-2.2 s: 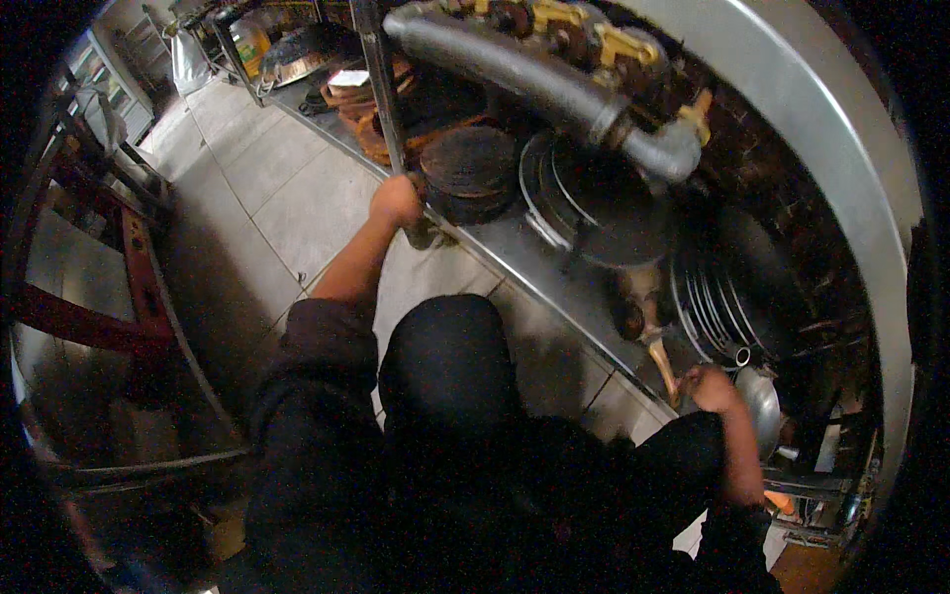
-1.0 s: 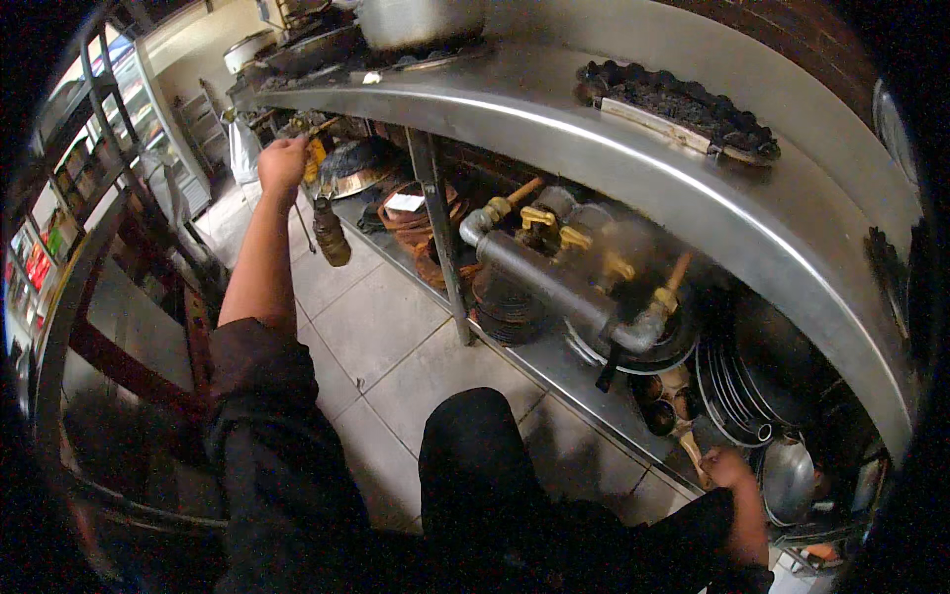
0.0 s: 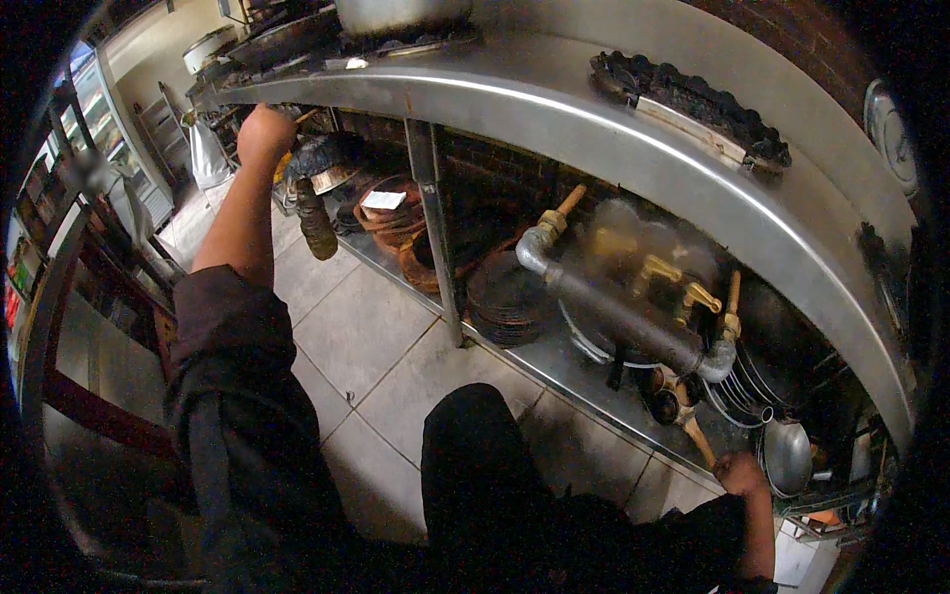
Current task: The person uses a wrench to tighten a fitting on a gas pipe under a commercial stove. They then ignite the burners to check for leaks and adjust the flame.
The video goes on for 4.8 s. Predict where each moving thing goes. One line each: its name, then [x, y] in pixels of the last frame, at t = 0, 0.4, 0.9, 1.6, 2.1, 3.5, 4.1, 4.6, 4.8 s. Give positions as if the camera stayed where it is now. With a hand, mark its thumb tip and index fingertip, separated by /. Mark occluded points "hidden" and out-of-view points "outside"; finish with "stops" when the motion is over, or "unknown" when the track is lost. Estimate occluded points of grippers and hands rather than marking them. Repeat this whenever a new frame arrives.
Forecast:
small steel wrench: [277, 205] [281, 204] [287, 185] [297, 155] outside [339, 266] [362, 258] [370, 258] [358, 244]
small white tape roll: [356, 62] [356, 62] [356, 62] [371, 30] outside hidden hidden hidden hidden
left hand: [278, 119]/[271, 120] [286, 123]/[279, 122] [337, 62]/[320, 64] [352, 78]/[342, 87] outside [363, 226]/[363, 230] [378, 216]/[377, 224] [385, 221]/[383, 227] [379, 204]/[374, 200]
right hand: [717, 469]/[722, 470] [722, 473]/[725, 471] [684, 461]/[684, 456] [727, 540]/[712, 542] outside [324, 90]/[351, 86] [328, 91]/[354, 88] [343, 87]/[368, 87] [344, 86]/[370, 86]

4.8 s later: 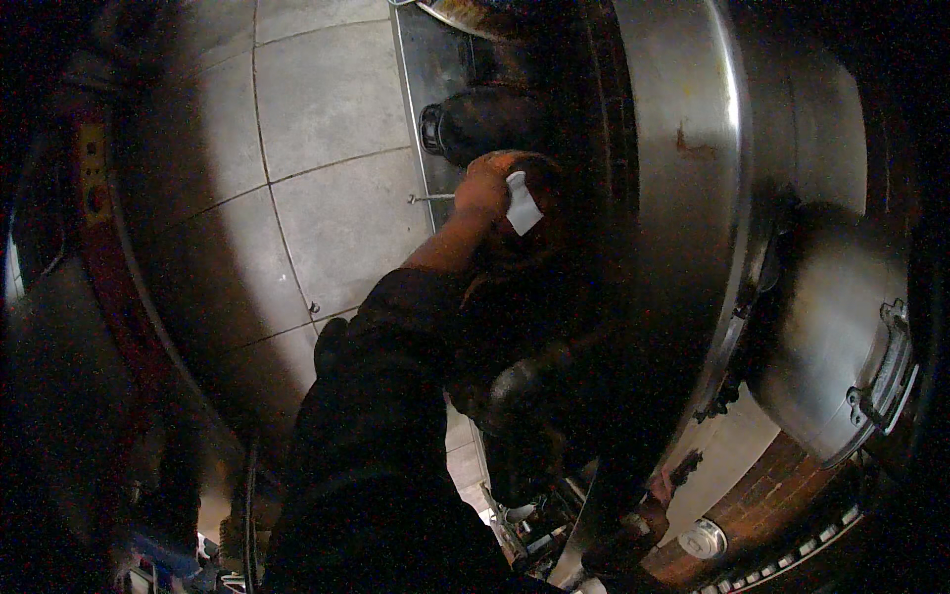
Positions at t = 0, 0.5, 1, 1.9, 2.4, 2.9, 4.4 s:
small steel wrench: [439, 198] [310, 332] hidden hidden hidden hidden hidden
white paper slip: [521, 205] [384, 277] outside hidden hidden hidden hidden
small white tape roll: hidden [610, 488] [620, 399] hidden hidden hidden outside
left hand: [507, 178]/[507, 158] [371, 279]/[356, 273] [344, 585]/[322, 568] outside outside unknown
right hand: [610, 509]/[629, 474] [603, 499]/[624, 465] [620, 426]/[626, 402] unknown

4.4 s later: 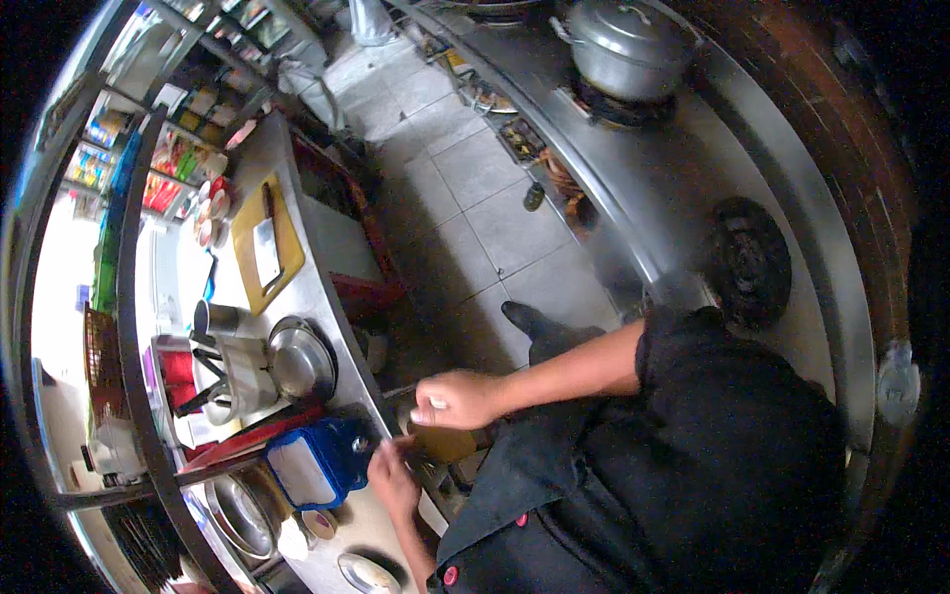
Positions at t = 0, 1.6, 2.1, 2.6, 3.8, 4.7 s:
small white tape roll: [438, 402] hidden hidden [496, 99] hidden hidden
right hand: [418, 423]/[435, 413] [549, 118]/[555, 117] [551, 109]/[554, 107] [481, 91]/[477, 90] unknown

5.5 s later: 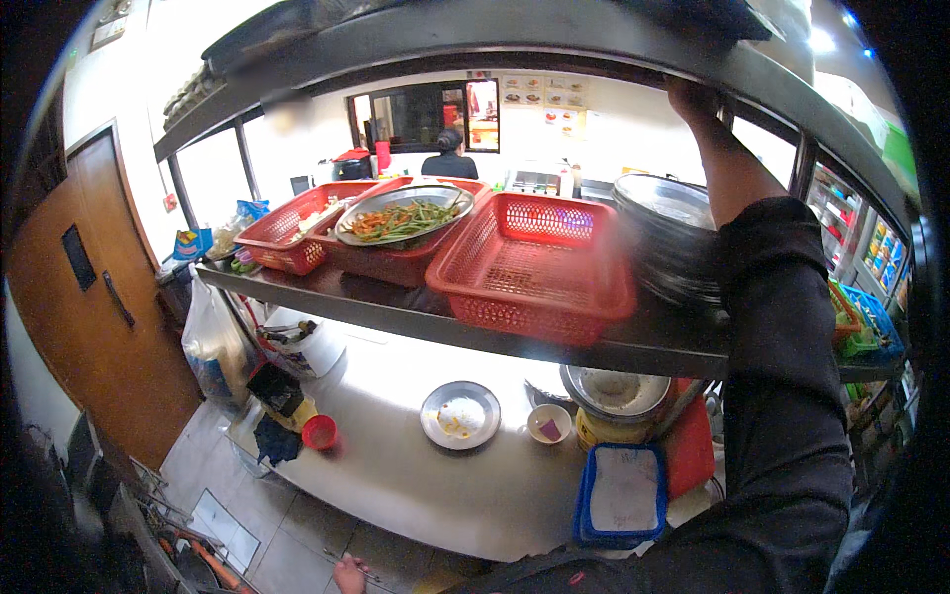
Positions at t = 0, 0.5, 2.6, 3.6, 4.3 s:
small steel wrench: [364, 569] [348, 573] outside outside outside
small white tape roll: hidden hidden hidden [599, 536] [350, 560]
left hand: [352, 555]/[360, 561] [356, 567]/[367, 572] outside outside outside
right hand: [671, 62]/[683, 49] [665, 66]/[670, 54] [759, 482]/[754, 470] [592, 543]/[581, 538] [348, 566]/[345, 554]

